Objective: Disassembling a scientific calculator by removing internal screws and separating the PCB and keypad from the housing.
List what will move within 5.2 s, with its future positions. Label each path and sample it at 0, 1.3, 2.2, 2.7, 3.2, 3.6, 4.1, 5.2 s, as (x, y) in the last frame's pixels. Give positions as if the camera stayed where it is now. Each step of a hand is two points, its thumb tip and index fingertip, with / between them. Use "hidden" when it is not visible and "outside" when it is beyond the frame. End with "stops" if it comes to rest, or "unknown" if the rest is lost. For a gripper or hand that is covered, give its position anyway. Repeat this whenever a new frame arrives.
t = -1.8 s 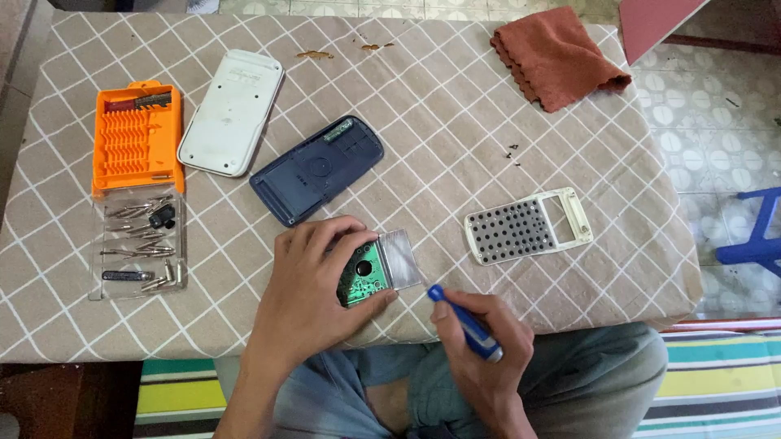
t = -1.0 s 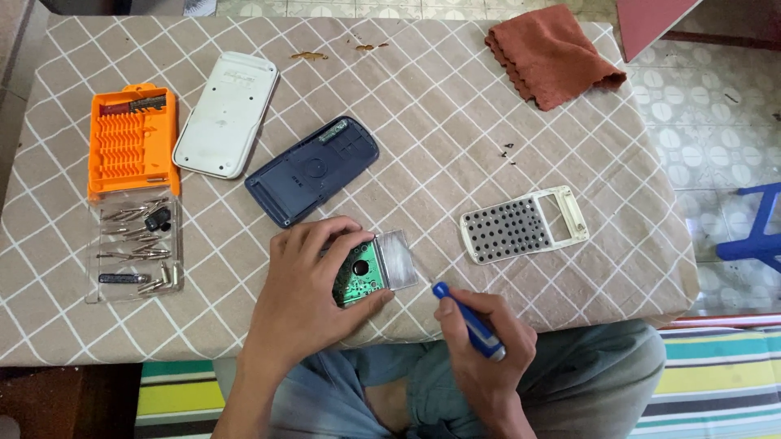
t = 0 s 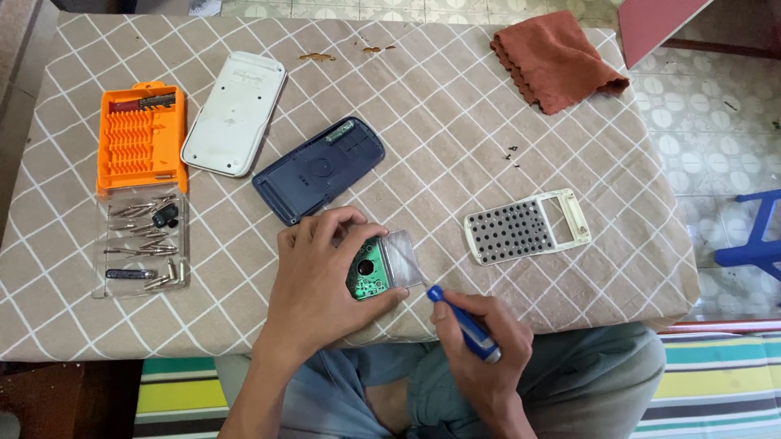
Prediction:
blue-handled screwdriver: (453, 312) (465, 311) (470, 319) (470, 321) (467, 330) (472, 328) (477, 333) (463, 350)
right hand: (439, 312)/(449, 298) (453, 312)/(463, 298) (459, 323)/(471, 307) (459, 328)/(470, 312) (455, 338)/(465, 320) (463, 336)/(480, 324) (470, 348)/(485, 331) (459, 374)/(473, 348)

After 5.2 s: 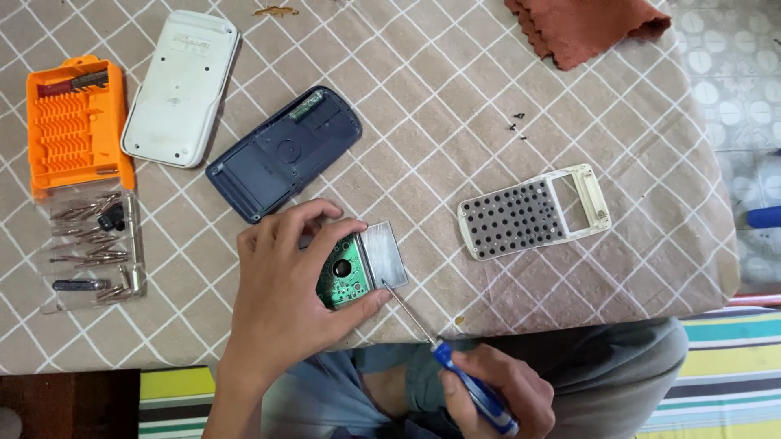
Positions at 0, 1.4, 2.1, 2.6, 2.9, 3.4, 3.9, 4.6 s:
blue-handled screwdriver: (451, 362) (469, 374) (522, 352) (510, 286) (493, 291) (488, 288) (496, 281) (485, 285)
left hand: (384, 297)/(363, 231) (388, 301)/(363, 233) (391, 300)/(367, 230) (341, 319)/(380, 248) (356, 317)/(378, 248) (356, 315)/(374, 250) (362, 314)/(377, 248) (357, 320)/(372, 255)
right hand: (445, 389)/(462, 361) (464, 389)/(477, 370) (525, 368)/(536, 355) (522, 309)/(526, 279) (501, 314)/(508, 284) (492, 307)/(502, 281) (498, 303)/(509, 275) (493, 307)/(500, 279)

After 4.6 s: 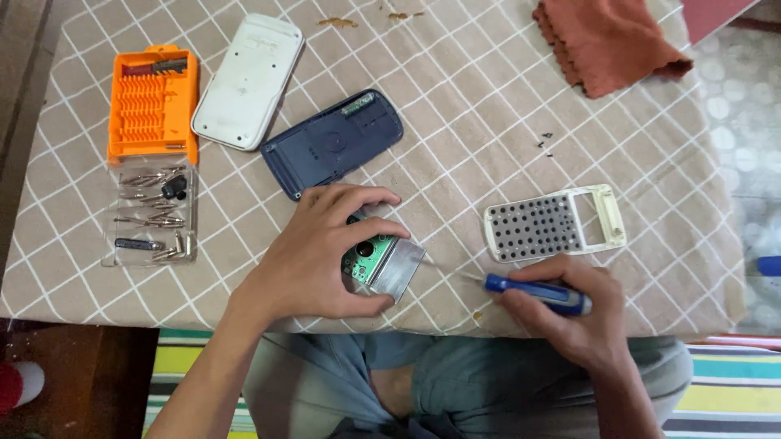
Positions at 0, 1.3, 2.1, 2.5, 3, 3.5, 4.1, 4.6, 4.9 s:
blue-handled screwdriver: (502, 284) (499, 275) (507, 278) (501, 280) (495, 278) (489, 288) (493, 276) (488, 287) (525, 271)
left hand: (382, 303)/(401, 244) (381, 308)/(397, 247) (387, 302)/(400, 241) (387, 302)/(401, 242) (386, 306)/(401, 243) (386, 305)/(402, 244) (388, 304)/(404, 241) (388, 306)/(405, 238) (376, 319)/(399, 228)
right hand: (507, 304)/(516, 280) (522, 313)/(508, 280) (514, 299)/(515, 271) (508, 303)/(509, 274) (504, 299)/(504, 276) (499, 307)/(498, 285) (501, 297)/(502, 276) (500, 306)/(497, 284) (534, 289)/(535, 269)

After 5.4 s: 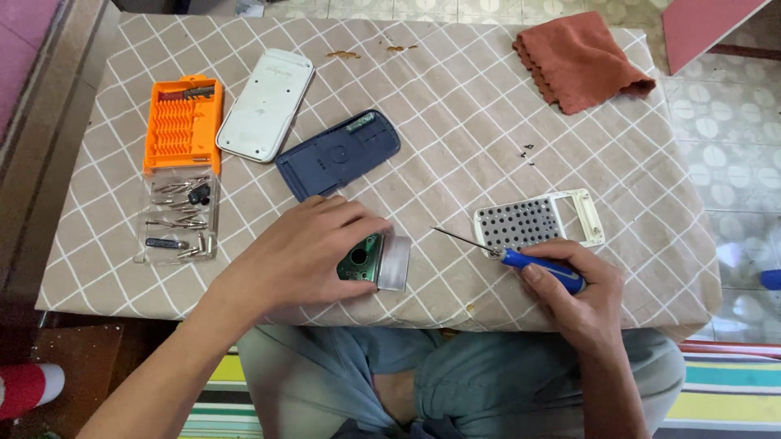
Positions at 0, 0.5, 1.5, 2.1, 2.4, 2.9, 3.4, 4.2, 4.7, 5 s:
blue-handled screwdriver: (516, 259) (511, 262) (422, 218) (415, 191) (404, 177) (401, 172) (397, 171) (693, 227) (669, 240) (604, 224)
green circuit board with LCD: (358, 259) (337, 252) (323, 271) (338, 255) (339, 237) (335, 220) (337, 220) (361, 206) stops
white calculator front housing: (550, 222) (550, 222) (550, 222) (550, 222) (550, 222) (550, 222) (550, 222) (550, 222) (519, 248) (490, 255)
gray rubber keypad membrane: (519, 227) (519, 227) (519, 227) (519, 227) (519, 227) (519, 227) (519, 227) (519, 227) (491, 248) (468, 257)
left hand: (367, 284)/(385, 228) (365, 238)/(365, 220) (344, 240)/(362, 252) (323, 202)/(351, 217) (336, 228)/(347, 211) (330, 264)/(321, 195) (333, 252)/(317, 198) (409, 264)/(385, 201) (494, 276)/(491, 226) (481, 293)/(479, 226)
right hand: (527, 273)/(526, 256) (522, 275)/(520, 259) (395, 238)/(394, 231) (394, 211)/(392, 217) (388, 198)/(387, 207) (389, 189)/(389, 207) (391, 190)/(395, 210) (703, 240)/(715, 238) (679, 258)/(704, 247) (632, 224)/(625, 208)

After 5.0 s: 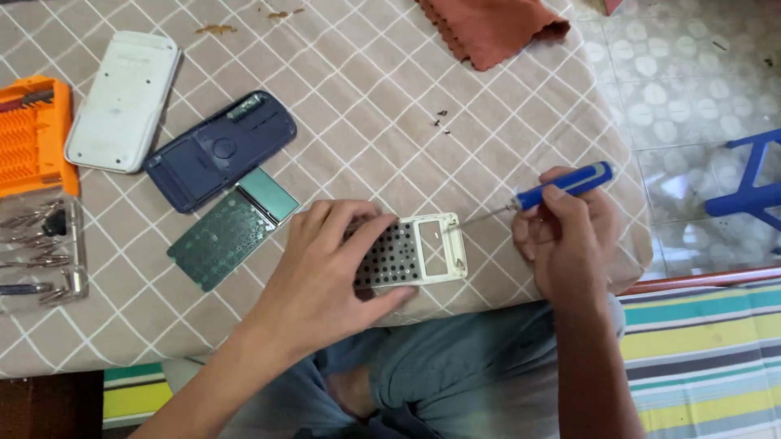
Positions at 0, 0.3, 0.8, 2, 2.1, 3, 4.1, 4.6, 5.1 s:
blue-handled screwdriver: (532, 198) (511, 205) (500, 199) (495, 199) (495, 201) (494, 212) (498, 254) (498, 246) (494, 230)
left hand: (405, 293)/(394, 220) (409, 288)/(395, 217) (412, 284)/(395, 217) stops
right hand: (560, 195)/(552, 178) (529, 205)/(528, 188) (512, 199)/(517, 182) (517, 190)/(504, 202) (517, 193)/(507, 197) (516, 201)/(502, 205) (520, 254)/(513, 240) (518, 247)/(511, 238) (516, 233)/(504, 225)

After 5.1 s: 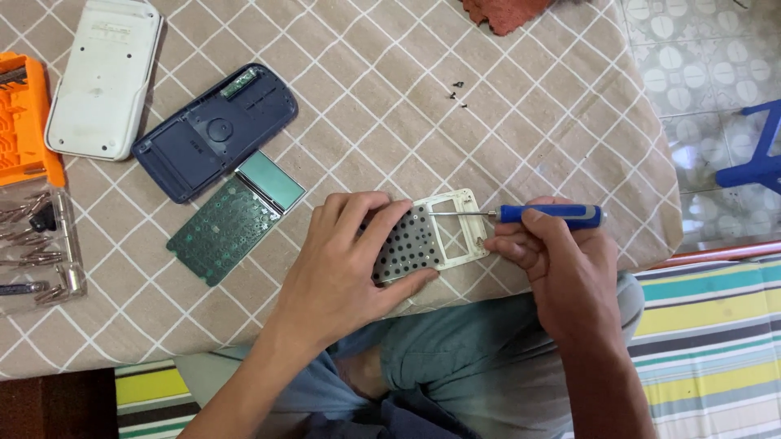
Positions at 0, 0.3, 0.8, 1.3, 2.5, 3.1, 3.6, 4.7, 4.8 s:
blue-handled screwdriver: (514, 213) (508, 215) (509, 211) (505, 221) (530, 217) (535, 217) (527, 219) (532, 229) (537, 231)
white calculator front housing: (428, 237) (429, 237) (424, 242) (418, 246) (413, 255) (420, 253) (418, 250) (424, 249) (425, 249)
gray rubber keypad membrane: (404, 244) (401, 250) (382, 247) (368, 253) (341, 98) stops
left hand: (431, 274)/(408, 204) (432, 277)/(408, 198) (396, 269)/(382, 208) (372, 278)/(357, 280) (336, 68)/(324, 42) (399, 308)/(413, 239) (414, 300)/(416, 250) (422, 276)/(430, 251) (422, 273)/(432, 248)
right hand: (539, 217)/(525, 208) (534, 214)/(523, 204) (538, 212)/(523, 199) (531, 225)/(528, 204) (558, 222)/(551, 205) (569, 221)/(558, 202) (555, 225)/(552, 205) (559, 236)/(559, 217) (564, 236)/(561, 219)

